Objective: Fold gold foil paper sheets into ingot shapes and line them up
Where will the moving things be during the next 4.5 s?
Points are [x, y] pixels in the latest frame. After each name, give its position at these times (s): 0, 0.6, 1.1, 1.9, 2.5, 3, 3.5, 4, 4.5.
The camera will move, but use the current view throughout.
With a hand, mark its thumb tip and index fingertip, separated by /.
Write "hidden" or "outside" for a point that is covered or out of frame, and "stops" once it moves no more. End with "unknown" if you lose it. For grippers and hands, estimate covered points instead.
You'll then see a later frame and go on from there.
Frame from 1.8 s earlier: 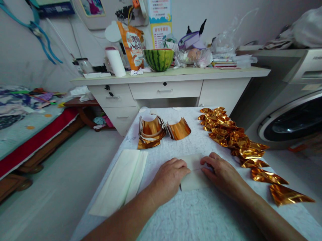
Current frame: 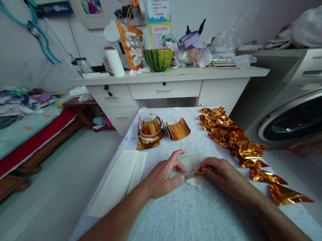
left hand: [182, 178]/[186, 153] [184, 170]/[185, 172] [178, 170]/[184, 162] [178, 170]/[176, 165] [179, 171]/[177, 165] [179, 170]/[176, 162] [177, 169]/[176, 159] [178, 169]/[176, 160] [179, 168]/[182, 165]
right hand: [202, 168]/[201, 174] [201, 167]/[202, 172] [203, 167]/[203, 170] [202, 167]/[199, 167] [201, 166]/[197, 167] [200, 165]/[198, 167] stops

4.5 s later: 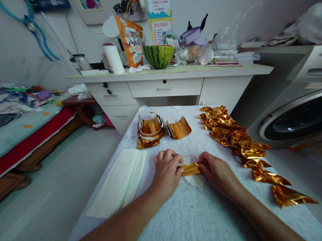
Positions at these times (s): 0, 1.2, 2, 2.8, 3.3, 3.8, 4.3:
left hand: [180, 168]/[183, 164] [195, 188]/[196, 174] [182, 173]/[185, 176] [178, 175]/[182, 172] [177, 175]/[182, 171] [179, 176]/[182, 171] [182, 171]/[185, 171]
right hand: [201, 164]/[201, 166] [204, 165]/[200, 158] [192, 169]/[193, 169] [197, 170]/[197, 161] [208, 169]/[204, 155] [211, 175]/[202, 172] [205, 168]/[198, 169]

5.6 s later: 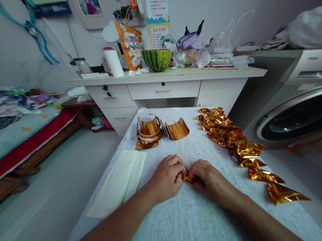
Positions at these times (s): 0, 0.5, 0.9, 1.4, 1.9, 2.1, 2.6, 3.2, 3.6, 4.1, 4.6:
left hand: [178, 175]/[186, 177] [186, 178]/[189, 178] [183, 184]/[187, 180] [186, 177]/[186, 181] [184, 177]/[184, 180] [184, 176]/[184, 180] [185, 174]/[185, 180] [184, 176]/[191, 175] stops
right hand: [196, 180]/[192, 183] [196, 182]/[193, 183] [196, 178]/[195, 181] [194, 175]/[196, 180] [194, 174]/[197, 179] [195, 174]/[196, 179] [194, 171]/[196, 178] [195, 173]/[196, 172] [190, 174]/[195, 171] [196, 174]/[193, 164] [202, 172]/[196, 163]

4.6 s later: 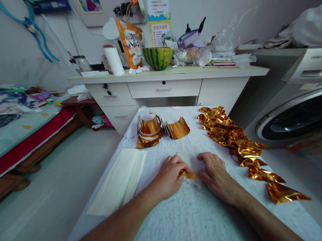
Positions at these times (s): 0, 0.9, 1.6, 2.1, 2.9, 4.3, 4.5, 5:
gold foil paper sheet with white backing: [191, 171] [186, 169] [189, 163] [189, 163] [191, 164] [188, 167] stops
left hand: [183, 176]/[190, 174] [177, 166]/[179, 151] [182, 165]/[182, 155] [180, 166]/[182, 157] [183, 172]/[188, 173] [182, 175]/[184, 177] [182, 173]/[184, 177] [181, 172]/[182, 176]
right hand: [202, 171]/[196, 162] [195, 173]/[193, 162] [198, 162]/[201, 148] [199, 159]/[205, 153] [202, 159]/[201, 160] [191, 175]/[191, 180] stops

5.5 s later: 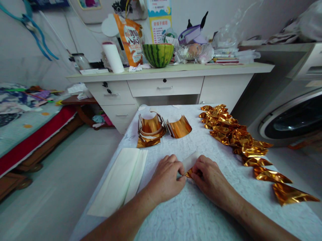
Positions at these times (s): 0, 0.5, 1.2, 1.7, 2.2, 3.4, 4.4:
left hand: [182, 178]/[183, 177] [183, 174]/[183, 176] [182, 173]/[183, 176] [183, 173]/[183, 173] [181, 173]/[183, 173] [178, 172]/[183, 163] [188, 170]/[190, 163]
right hand: [195, 173]/[195, 179] [195, 173]/[195, 178] [194, 172]/[194, 175] [190, 172]/[192, 172] [199, 173]/[185, 160] [202, 166]/[201, 163] [201, 165]/[201, 156]

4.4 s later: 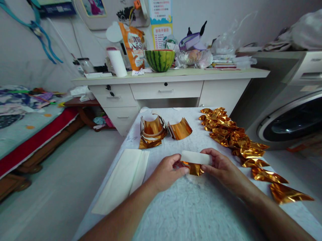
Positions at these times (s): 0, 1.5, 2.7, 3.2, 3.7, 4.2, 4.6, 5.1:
gold foil paper sheet with white backing: [195, 163] [188, 166] [183, 171] [183, 170] [183, 171] [183, 171] stops
left hand: [189, 170]/[191, 163] [181, 160]/[183, 158] [174, 177]/[175, 175] [178, 178]/[181, 180] [179, 181]/[181, 182] [178, 180]/[181, 184] [183, 185]/[181, 183] [182, 183]/[181, 183]
right hand: [201, 165]/[201, 157] [199, 167]/[199, 149] [189, 185]/[186, 188] [188, 182]/[185, 186] [189, 179]/[187, 183] [188, 179]/[186, 182] stops

